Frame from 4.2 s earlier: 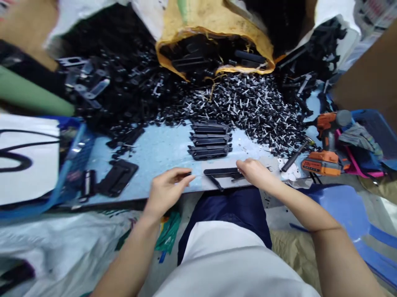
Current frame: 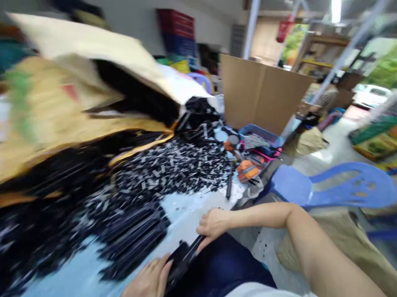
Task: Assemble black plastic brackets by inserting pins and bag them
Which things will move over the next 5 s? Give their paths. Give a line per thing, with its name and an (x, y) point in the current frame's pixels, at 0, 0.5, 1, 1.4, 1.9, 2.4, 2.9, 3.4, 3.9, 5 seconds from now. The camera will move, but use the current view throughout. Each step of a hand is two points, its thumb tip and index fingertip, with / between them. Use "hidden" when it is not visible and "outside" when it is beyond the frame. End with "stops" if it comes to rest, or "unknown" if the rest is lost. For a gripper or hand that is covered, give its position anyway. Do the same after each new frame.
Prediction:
black plastic hinged bracket: (177, 260) (175, 270) (173, 283) (167, 255) (157, 266) (168, 252) (163, 247) (162, 239) (157, 250) (155, 257)
long black plastic arm: (196, 244) (204, 260) (200, 256) (199, 220) (192, 224) (192, 221) (198, 206) (203, 211) stops
right hand: (196, 258)/(205, 233) (202, 272)/(214, 245) (204, 251)/(214, 245) (192, 223)/(213, 219) (182, 231)/(205, 221) (175, 228)/(203, 222) (179, 210)/(203, 214) (163, 241)/(164, 228) (136, 263)/(148, 255) (149, 257)/(156, 248)

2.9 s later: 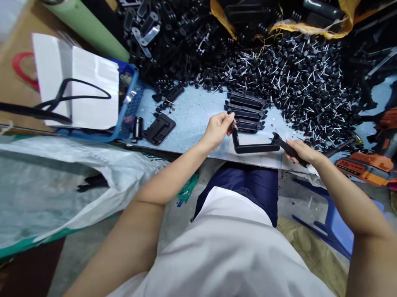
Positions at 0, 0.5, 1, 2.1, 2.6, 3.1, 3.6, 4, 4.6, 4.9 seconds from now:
black plastic hinged bracket: (256, 148) (253, 140) (243, 142) (241, 145) (234, 146) (259, 147) (259, 147) (259, 147) (257, 136) (277, 129)
left hand: (235, 109)/(234, 122) (233, 142)/(230, 134) (242, 148)/(240, 147) (240, 151)/(238, 154) unknown
right hand: (283, 137)/(288, 158) (257, 144)/(259, 136) (236, 137)/(240, 139) (242, 142)/(246, 141) (237, 149)/(242, 147) (241, 143)/(243, 134) outside (307, 144)/(309, 134) (252, 141)/(251, 135) (273, 117)/(267, 106)

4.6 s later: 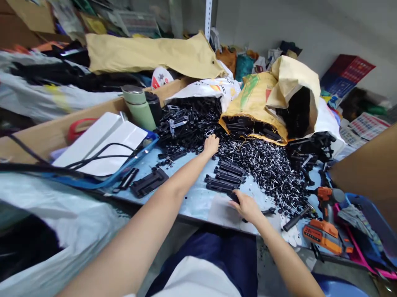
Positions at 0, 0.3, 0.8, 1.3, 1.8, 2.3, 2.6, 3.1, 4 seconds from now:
black plastic hinged bracket: (234, 196) (250, 191) (249, 203) (250, 211) (254, 208) (254, 204) (251, 207) (240, 217) (241, 224)
left hand: (219, 144)/(219, 143) (218, 137)/(221, 134) (244, 196)/(244, 191) (241, 201)/(242, 196) (243, 201)/(249, 194) (244, 204)/(249, 196) (243, 205)/(250, 195) (229, 202)/(228, 201) (234, 217)/(237, 218)
right hand: (231, 201)/(230, 195) (247, 182)/(243, 175) (247, 188)/(244, 188) (246, 202)/(242, 191) (255, 200)/(249, 186) (248, 208)/(246, 191) (246, 211)/(246, 192) (264, 184)/(262, 183) (263, 204)/(264, 199)

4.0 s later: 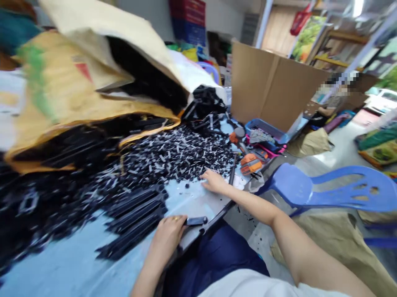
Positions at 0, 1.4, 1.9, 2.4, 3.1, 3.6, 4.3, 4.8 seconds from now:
black plastic hinged bracket: (195, 221) (195, 215) (195, 215) (195, 215) (194, 211) (203, 225) (169, 235) (148, 229)
right hand: (202, 184)/(200, 179) (214, 195)/(220, 197) (205, 179)/(205, 171) (202, 174)/(202, 173) (204, 184)/(199, 174) (221, 225)/(224, 208) (168, 193)/(164, 192) (123, 154)/(123, 147)

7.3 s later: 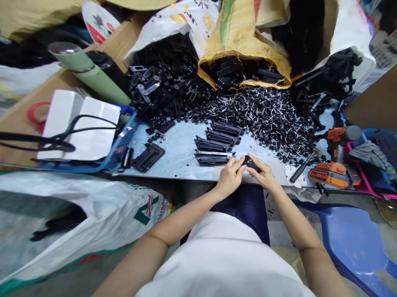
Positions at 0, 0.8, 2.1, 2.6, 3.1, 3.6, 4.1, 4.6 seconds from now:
black plastic bracket body: (253, 165) (248, 174) (239, 173) (235, 173) (248, 170) (248, 170) (247, 171) (241, 170)
short black plastic link: (243, 163) (238, 179) hidden hidden (240, 178) (240, 178) (240, 179) (233, 179)
long black plastic arm: hidden hidden (257, 181) (256, 179) (267, 174) stops
left hand: (244, 166)/(247, 156) (235, 172)/(231, 162) (243, 174)/(251, 168) (251, 185)/(248, 171) (259, 147)/(261, 142) (245, 150)/(245, 148) (233, 170)/(235, 167) (226, 171)/(233, 166)
right hand: (246, 170)/(244, 155) (294, 119)/(296, 114) (258, 186)/(262, 183) (257, 182)/(259, 179) (269, 156)/(269, 156) (274, 151)/(270, 150) (268, 161)/(266, 160) (259, 151)/(256, 153)

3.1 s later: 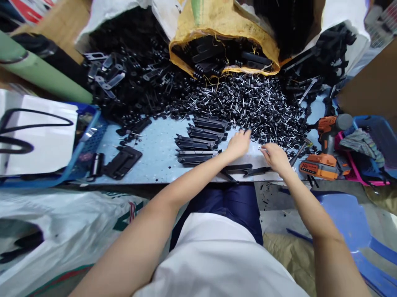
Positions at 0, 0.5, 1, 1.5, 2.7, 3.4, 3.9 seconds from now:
black plastic bracket body: (237, 167) (237, 167) (236, 169) (229, 168) stops
short black plastic link: (228, 177) (228, 177) (229, 178) (220, 178) hidden hidden hidden
small hammer with black handle: (298, 154) (298, 154) (298, 154) (298, 154) (300, 154) (266, 178) (293, 158)
left hand: (248, 142)/(249, 136) (231, 147)/(231, 144) (218, 170)/(221, 166) (212, 172)/(219, 165) (237, 176)/(236, 165) (237, 176)/(237, 164) (233, 179)/(232, 164)
right hand: (258, 151)/(258, 151) (264, 144)/(260, 144) (258, 156)/(256, 155) (247, 146)/(245, 148) (291, 161)/(302, 157) (272, 207)/(269, 212) (278, 172)/(285, 165)

